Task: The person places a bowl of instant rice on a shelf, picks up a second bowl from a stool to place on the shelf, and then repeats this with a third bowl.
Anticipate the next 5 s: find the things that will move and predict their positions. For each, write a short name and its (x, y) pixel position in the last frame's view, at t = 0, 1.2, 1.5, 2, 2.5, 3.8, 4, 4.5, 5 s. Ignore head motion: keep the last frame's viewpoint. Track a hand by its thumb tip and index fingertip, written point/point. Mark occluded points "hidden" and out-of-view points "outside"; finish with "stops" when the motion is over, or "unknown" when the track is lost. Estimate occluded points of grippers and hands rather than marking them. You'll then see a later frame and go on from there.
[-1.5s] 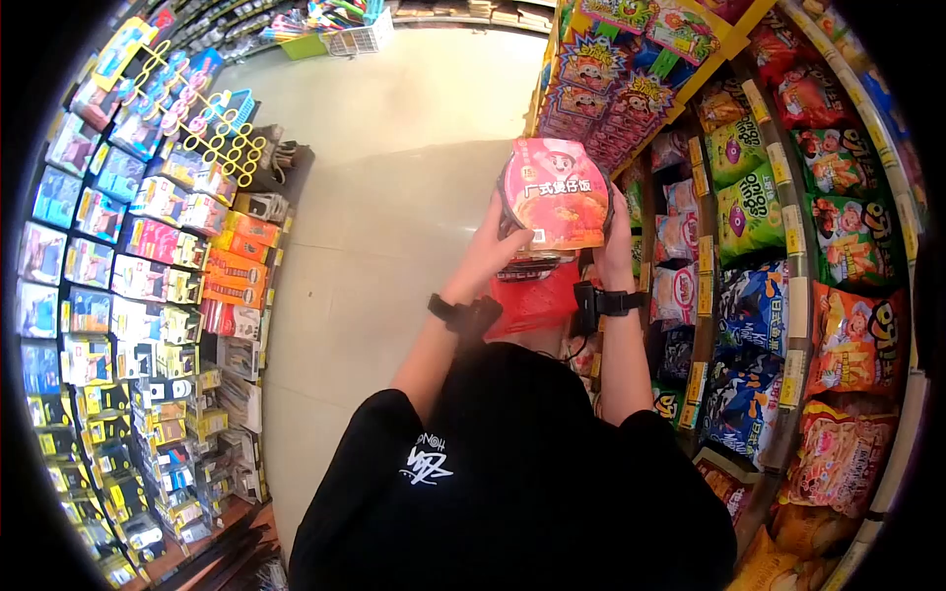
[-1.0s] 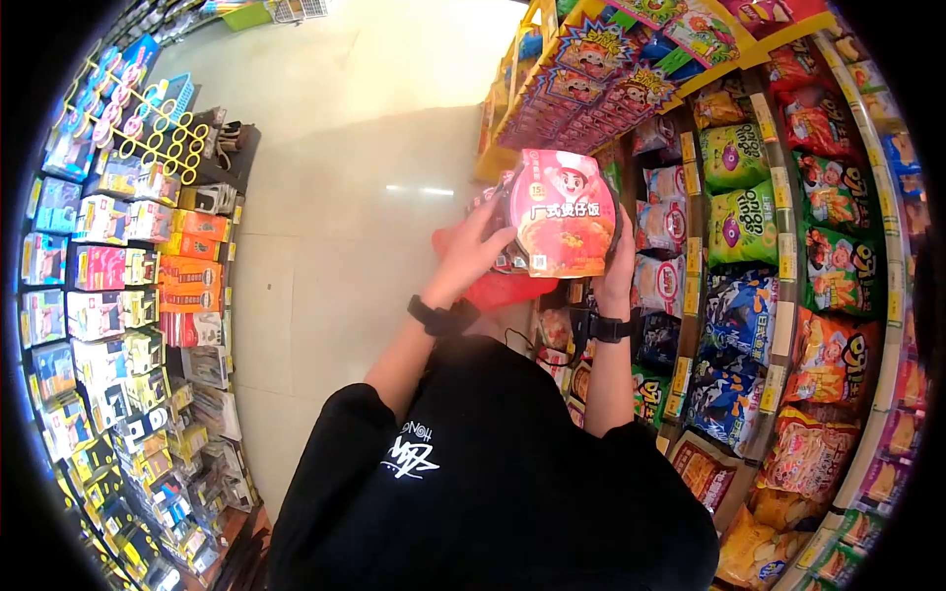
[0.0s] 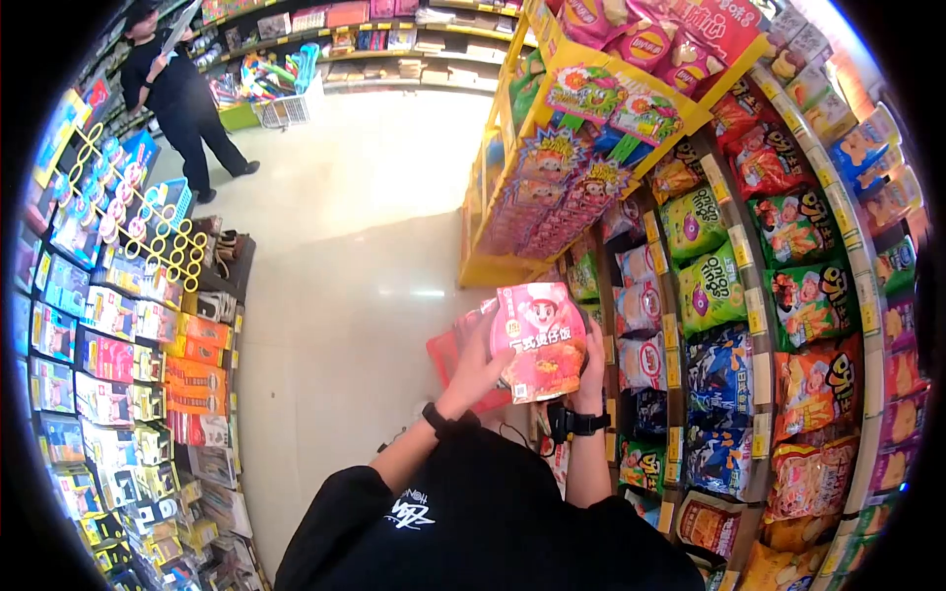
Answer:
pink instant claypot rice bowl: (541, 341) (577, 386) (611, 438) (672, 531) outside outside outside outside hidden
left hand: (511, 354)/(496, 308) (549, 392)/(542, 343) (598, 437)/(601, 390) (660, 531)/(679, 493) outside/(673, 585) outside outside outside outside
right hand: (591, 334)/(583, 314) (630, 396)/(631, 373) (653, 460)/(659, 440) (691, 553)/(702, 535) outside outside outside outside unknown

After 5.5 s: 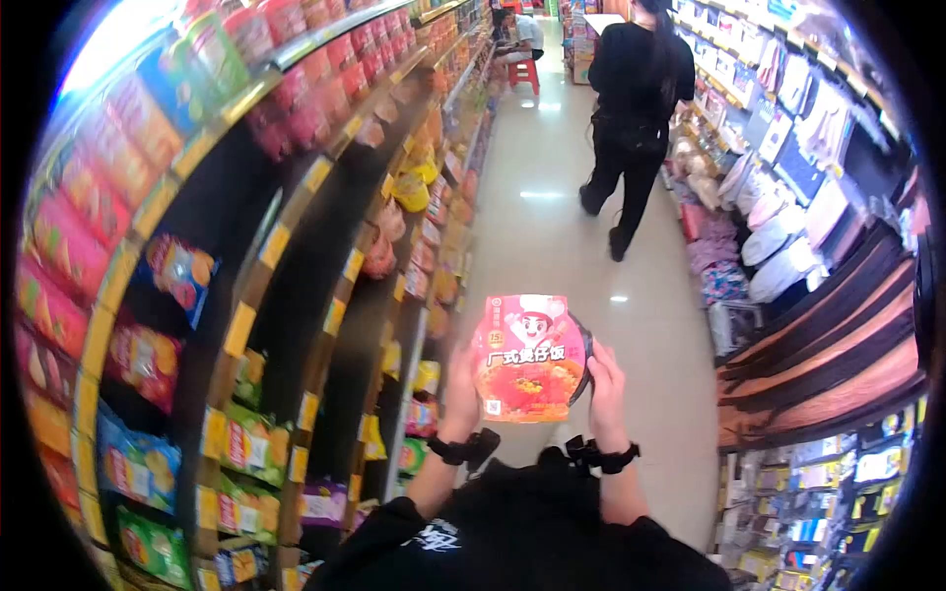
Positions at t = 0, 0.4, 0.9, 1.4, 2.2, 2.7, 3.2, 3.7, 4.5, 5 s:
pink instant claypot rice bowl: (529, 358) (535, 262) (506, 160) (456, 151) (410, 115) (425, 88) (415, 91) (418, 97) (420, 90) (423, 91)
left hand: (465, 348)/(478, 338) (483, 254)/(493, 251) (467, 152)/(469, 154) (425, 155)/(422, 161) (409, 114)/(391, 118) (427, 91)/(411, 88) (411, 97)/(401, 98) (418, 99)/(405, 98) (418, 93)/(406, 98) (371, 132)/(365, 140)
right hand: (592, 359)/(587, 339) (588, 241)/(580, 229) (537, 145)/(534, 139) (479, 127)/(474, 124) (430, 97)/(422, 93) (443, 76)/(436, 72) (426, 75)/(420, 71) (425, 83)/(421, 80) (428, 76)/(425, 76) (401, 104)/(393, 104)

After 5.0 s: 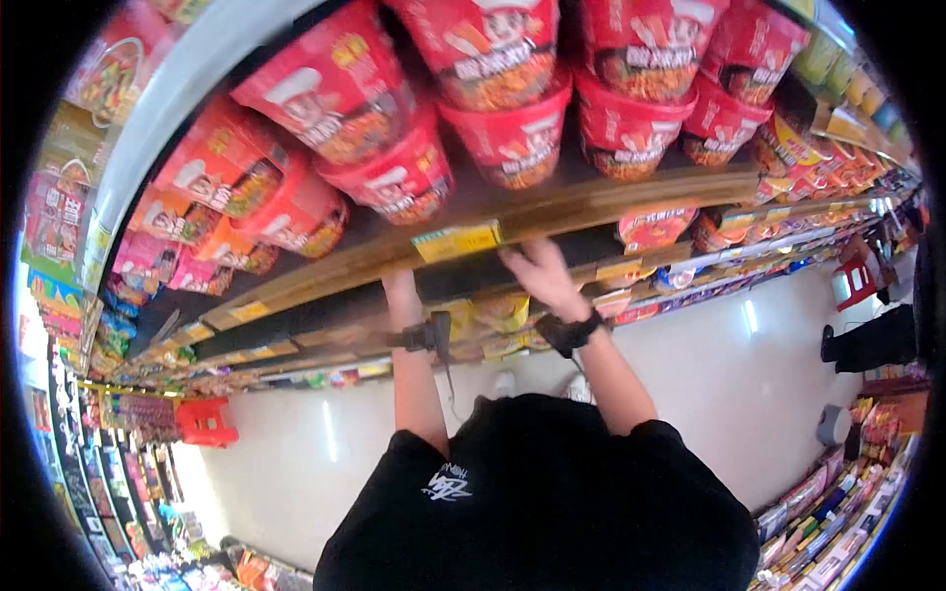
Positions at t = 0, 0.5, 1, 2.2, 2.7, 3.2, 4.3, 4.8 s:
dark red instant beef rice bowl: hidden hidden (339, 302) (207, 515) (185, 500) (150, 470) (138, 433) (140, 426)
left hand: (396, 248)/(396, 236) (406, 263)/(408, 255) (353, 285)/(350, 278) (235, 513)/(227, 511) (206, 503)/(202, 504) (170, 478)/(168, 479) (150, 442)/(153, 442) (148, 433)/(150, 432)
right hand: (506, 251)/(503, 229) (473, 237)/(476, 227) (424, 257)/(426, 243) (220, 472)/(220, 462) (197, 467)/(198, 457) (161, 449)/(162, 444) (147, 419)/(147, 418) (149, 414)/(152, 411)

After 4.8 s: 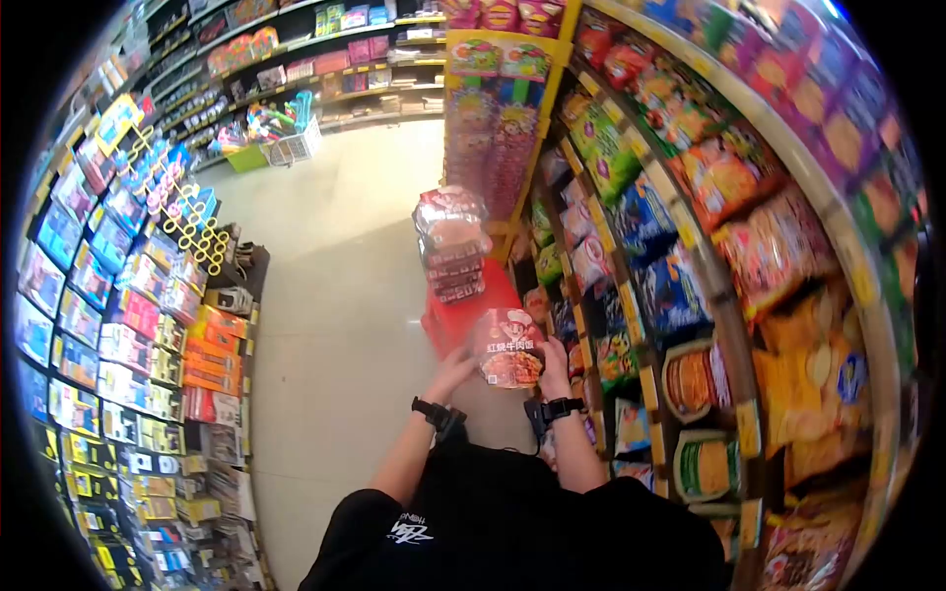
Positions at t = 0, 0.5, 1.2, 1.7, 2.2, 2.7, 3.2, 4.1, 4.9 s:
dark red instant beef rice bowl: (511, 349) (518, 299) (513, 295) stops
dark red instant beef rice bowl: (451, 222) (451, 222) (451, 222) (451, 222) (451, 222) (454, 223) (455, 221) (475, 217) (598, 478)
left hand: (481, 359)/(481, 344) (501, 301)/(497, 285) (491, 318)/(491, 319) (473, 330)/(471, 324) (401, 227)/(399, 226) (415, 219)/(419, 219) (419, 214)/(423, 214) (431, 211)/(431, 201) (566, 457)/(591, 428)
right hand: (539, 343)/(543, 334) (551, 303)/(551, 301) (534, 292)/(536, 290) (546, 276)/(543, 280) (504, 208)/(501, 207) (487, 199)/(480, 206) (488, 203)/(480, 205) (520, 220)/(514, 217) (589, 536)/(606, 528)

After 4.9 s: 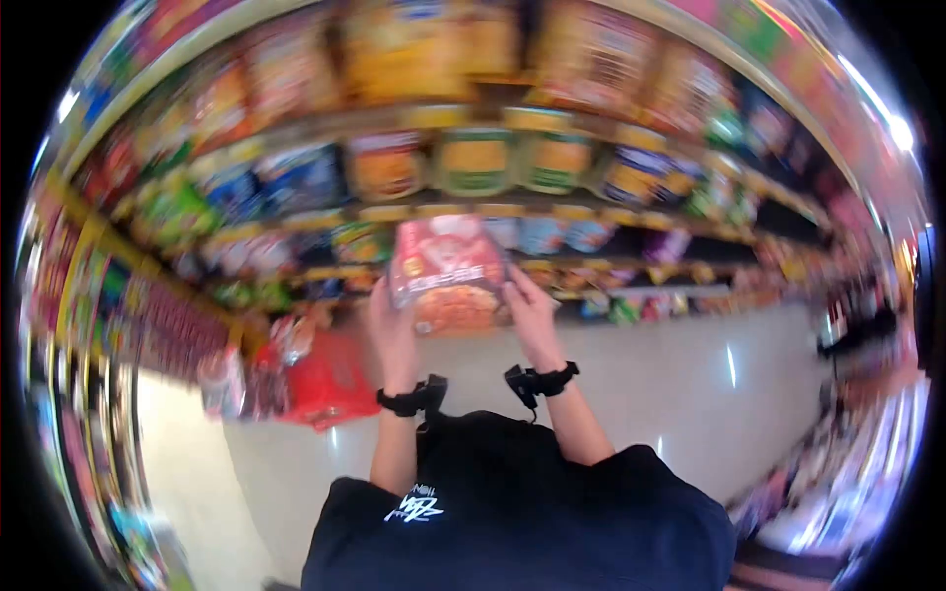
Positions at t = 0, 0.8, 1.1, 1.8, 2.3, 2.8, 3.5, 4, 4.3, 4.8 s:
dark red instant beef rice bowl: (448, 275) (744, 332) (783, 316) (813, 303) (827, 304) (840, 302) (847, 302) (845, 267) (839, 254) (829, 246)
left hand: (412, 307)/(388, 279) (735, 322)/(735, 298) (773, 300)/(773, 284) (808, 288)/(808, 279) (825, 290)/(825, 283) (838, 288)/(837, 281) (846, 293)/(844, 286) (843, 264)/(840, 256) (838, 251)/(835, 245) (827, 245)/(825, 239)
right hand: (506, 288)/(504, 270) (760, 366)/(764, 359) (798, 342)/(800, 338) (825, 323)/(826, 321) (834, 321)/(835, 320) (845, 318)/(846, 317) (854, 315)/(854, 313) (851, 277)/(851, 274) (845, 261)/(844, 258) (836, 247)/(836, 244)

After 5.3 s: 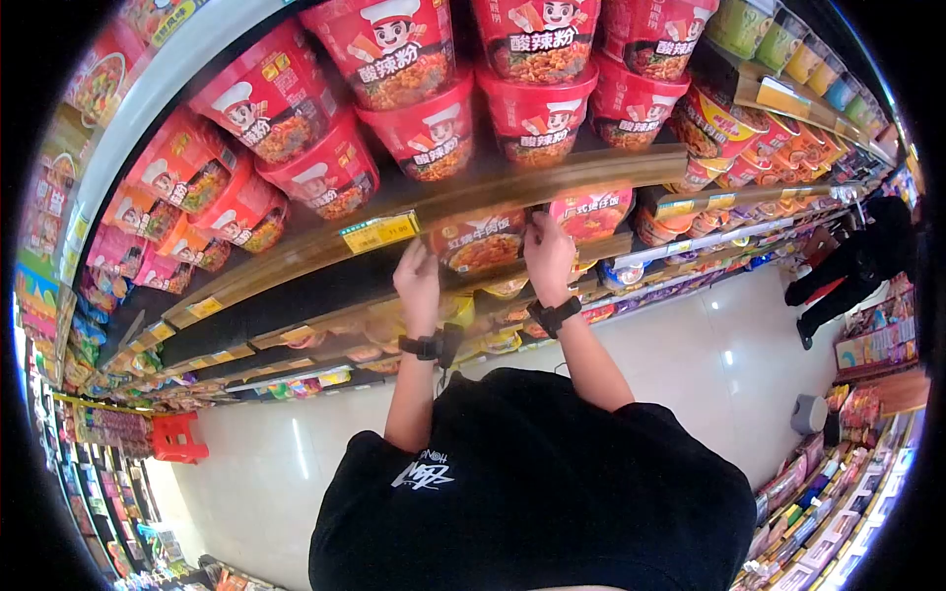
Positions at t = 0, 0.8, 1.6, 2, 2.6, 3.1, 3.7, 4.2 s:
left hand: (432, 257)/(418, 238) (433, 261)/(425, 236) (365, 278)/(376, 255) (311, 400)/(322, 387) (233, 519)/(237, 509) (205, 516)/(208, 508) (167, 508)/(169, 502) (144, 503)/(145, 498)
right hand: (533, 227)/(537, 216) (535, 251)/(539, 237) (566, 251)/(577, 219) (449, 299)/(442, 271) (234, 435)/(223, 422) (183, 433)/(177, 429) (151, 440)/(150, 439) (130, 452)/(130, 452)

